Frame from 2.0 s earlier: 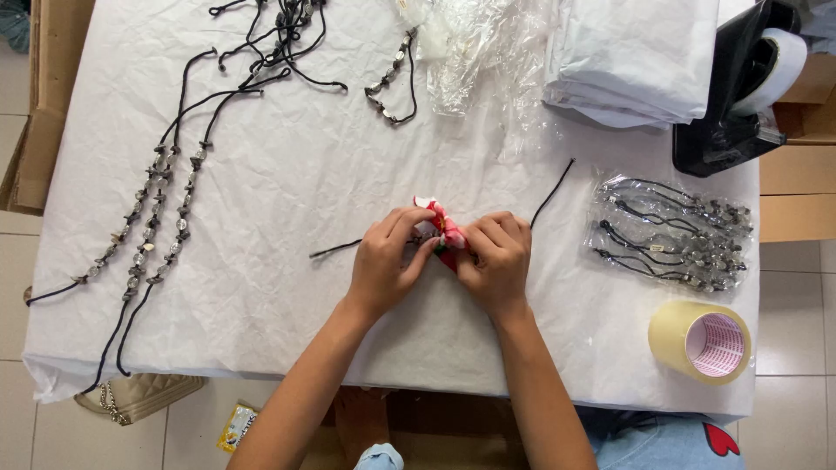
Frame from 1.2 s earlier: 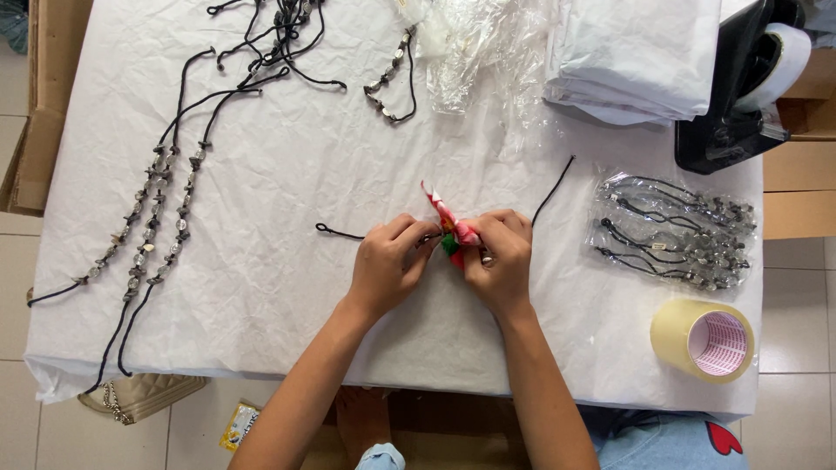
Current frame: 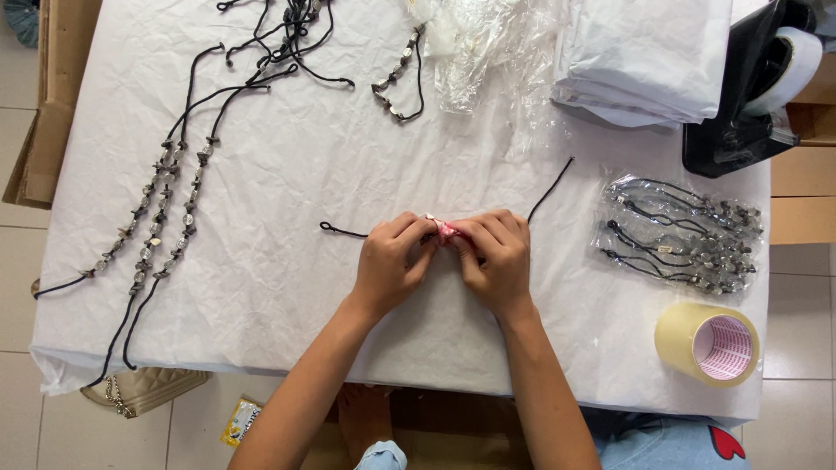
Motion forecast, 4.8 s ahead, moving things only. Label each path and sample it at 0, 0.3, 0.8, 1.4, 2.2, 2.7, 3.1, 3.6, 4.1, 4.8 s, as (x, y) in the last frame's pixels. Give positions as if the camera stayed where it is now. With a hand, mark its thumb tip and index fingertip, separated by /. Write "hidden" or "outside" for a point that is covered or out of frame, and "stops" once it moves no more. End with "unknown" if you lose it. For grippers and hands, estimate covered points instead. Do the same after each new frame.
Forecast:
red, white and green patterned cloth: (445, 231) (451, 236) (464, 222) (454, 232) (445, 232) (455, 232) (453, 235) (455, 239) (452, 236) (461, 234)
right hand: (449, 236)/(447, 226) (454, 232)/(455, 235) (479, 216)/(476, 222) (454, 233)/(458, 235) (448, 236)/(450, 232) (463, 225)/(463, 229) (443, 238)/(447, 228) (448, 234)/(453, 241) (451, 232)/(457, 233) (465, 223)/(471, 231)

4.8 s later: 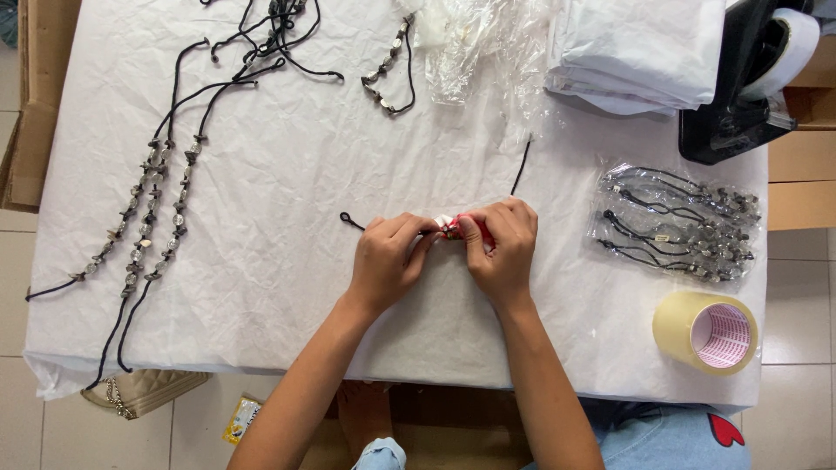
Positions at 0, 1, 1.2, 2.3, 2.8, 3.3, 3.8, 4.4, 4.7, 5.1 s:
red, white and green patterned cloth: (455, 227) (447, 237) (447, 231) (448, 226) (442, 238) (476, 210) (426, 213) stops
black cord bracelet with silver beads: (455, 238) (458, 240) (457, 241) (457, 241) (458, 240) (475, 254) (463, 236) (472, 237) (475, 237) (481, 254)
left hand: (433, 235)/(436, 231) (433, 236)/(438, 232) (431, 234)/(436, 232) (432, 228)/(432, 228) (433, 231)/(433, 229) (435, 228)/(436, 224) (432, 231)/(438, 209) (445, 240)/(440, 215) (440, 235)/(440, 223) (440, 232)/(439, 225)
right hand: (459, 216)/(465, 224) (445, 228)/(446, 230) (453, 220)/(452, 225) (439, 229)/(449, 219) (440, 232)/(442, 229) (471, 216)/(497, 203) (468, 224)/(456, 203) (461, 219)/(458, 221) (469, 218)/(462, 224) (484, 211)/(476, 219)

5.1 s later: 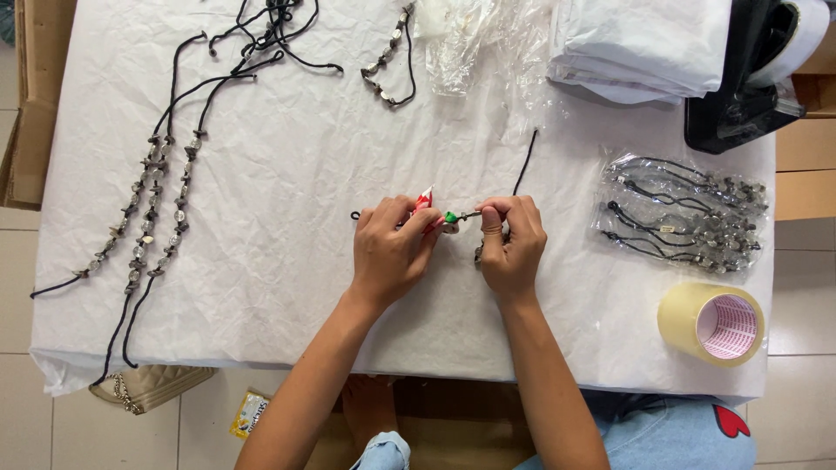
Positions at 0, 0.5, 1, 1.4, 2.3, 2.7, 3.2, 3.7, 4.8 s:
red, white and green patterned cloth: (430, 213) (414, 205) (391, 195) (378, 184) (426, 189) (423, 205) (446, 212) (443, 215) (436, 231)
black cord bracelet with silver beads: (482, 248) (499, 236) (498, 236) (490, 237) (475, 230) (474, 230) (472, 235) (474, 243) (481, 242)
left hand: (441, 226)/(439, 219) (425, 214)/(418, 211) (408, 202)/(397, 193) (380, 211)/(381, 181) (441, 223)/(447, 194) (423, 222)/(430, 207) (434, 222)/(443, 207) (423, 230)/(441, 198) (434, 223)/(438, 218)
right hand: (485, 205)/(477, 213) (542, 192)/(522, 199) (536, 190)/(519, 197) (502, 191)/(491, 200) (467, 210)/(462, 215) (468, 209)/(461, 214) (456, 215)/(457, 211) (461, 213)/(462, 210) (483, 199)/(483, 201)

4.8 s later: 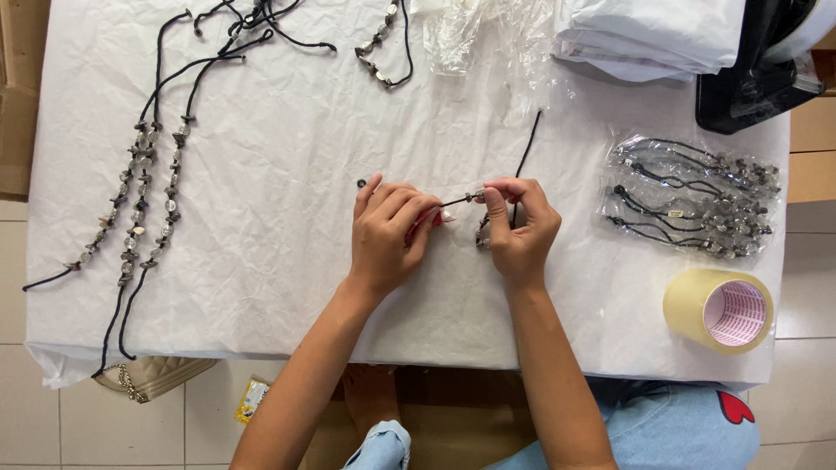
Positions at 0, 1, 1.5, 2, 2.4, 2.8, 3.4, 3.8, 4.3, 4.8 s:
red, white and green patterned cloth: (436, 219) (411, 217) (401, 215) (388, 220) (438, 208) (437, 237) (436, 245) (435, 245) (419, 234) (401, 226)
black cord bracelet with silver beads: (483, 231) (499, 219) (496, 221) (480, 227) (472, 230) (477, 231) (474, 232) (481, 231) (495, 220) (500, 218)
left hand: (434, 211)/(438, 206) (407, 192)/(410, 219) (392, 188)/(398, 223) (371, 204)/(381, 168) (445, 212)/(449, 178) (437, 211)/(441, 209) (441, 215)/(444, 211) (440, 211)/(436, 213) (415, 196)/(419, 196) (388, 184)/(400, 189)
right hand: (485, 185)/(485, 188) (538, 175)/(535, 176) (527, 175)/(526, 177) (470, 195)/(474, 194) (461, 199)/(462, 200) (468, 196)/(469, 197) (465, 199)/(466, 201) (481, 190)/(481, 191) (528, 177)/(524, 177) (537, 174)/(535, 175)

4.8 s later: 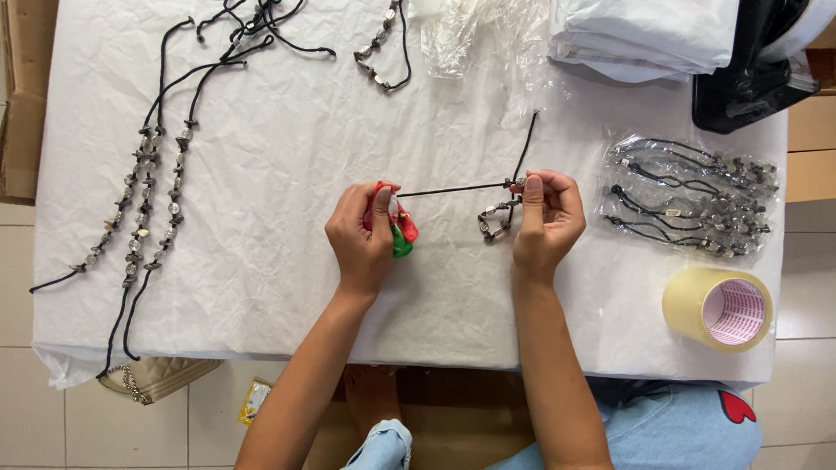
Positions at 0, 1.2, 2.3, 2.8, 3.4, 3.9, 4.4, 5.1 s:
red, white and green patterned cloth: (398, 227) (403, 223) (440, 215) (443, 204) (445, 224) (479, 212) (458, 187) (263, 33)
black cord bracelet with silver beads: (496, 218) (452, 203) (437, 210) (427, 210) (430, 216) (400, 221) (309, 233) (61, 210)
left hand: (386, 186)/(398, 190) (397, 192)/(395, 187) (401, 212)/(423, 191) (428, 211)/(425, 208) (425, 217)/(430, 210) (353, 222)/(362, 219) (239, 251)/(247, 257) (46, 275)/(56, 294)
right hand: (533, 174)/(531, 175) (455, 206)/(446, 177) (444, 220)/(440, 210) (449, 211)/(441, 191) (442, 223)/(442, 220) (472, 217)/(453, 206) (460, 208)/(447, 209) (236, 51)/(244, 42)

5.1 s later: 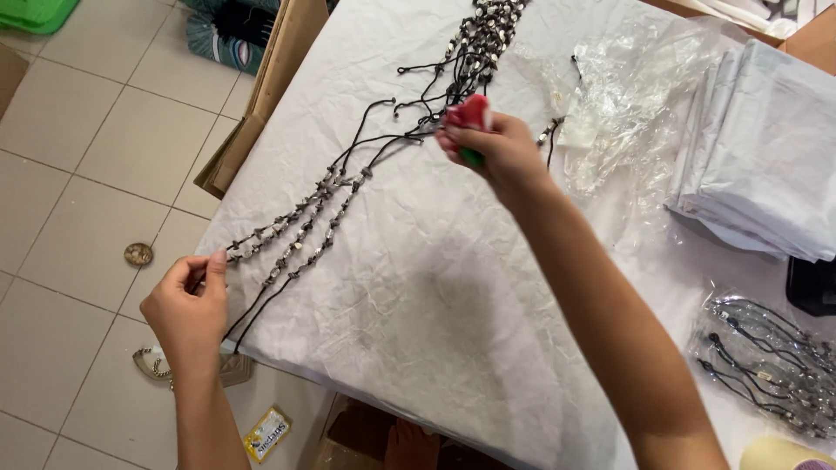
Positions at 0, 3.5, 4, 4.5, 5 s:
red, white and green patterned cloth: (468, 128) (574, 226) (608, 321) (652, 336) (631, 341)
black cord bracelet with silver beads: (294, 213) (302, 193) stops
black cord bracelet with silver beads: (545, 134) (514, 242) (529, 295) (531, 302) (535, 300)
right hand: (447, 136)/(446, 128) (556, 250)/(557, 258) (589, 331)/(587, 334) (648, 336)/(628, 320) (616, 341)/(634, 312)

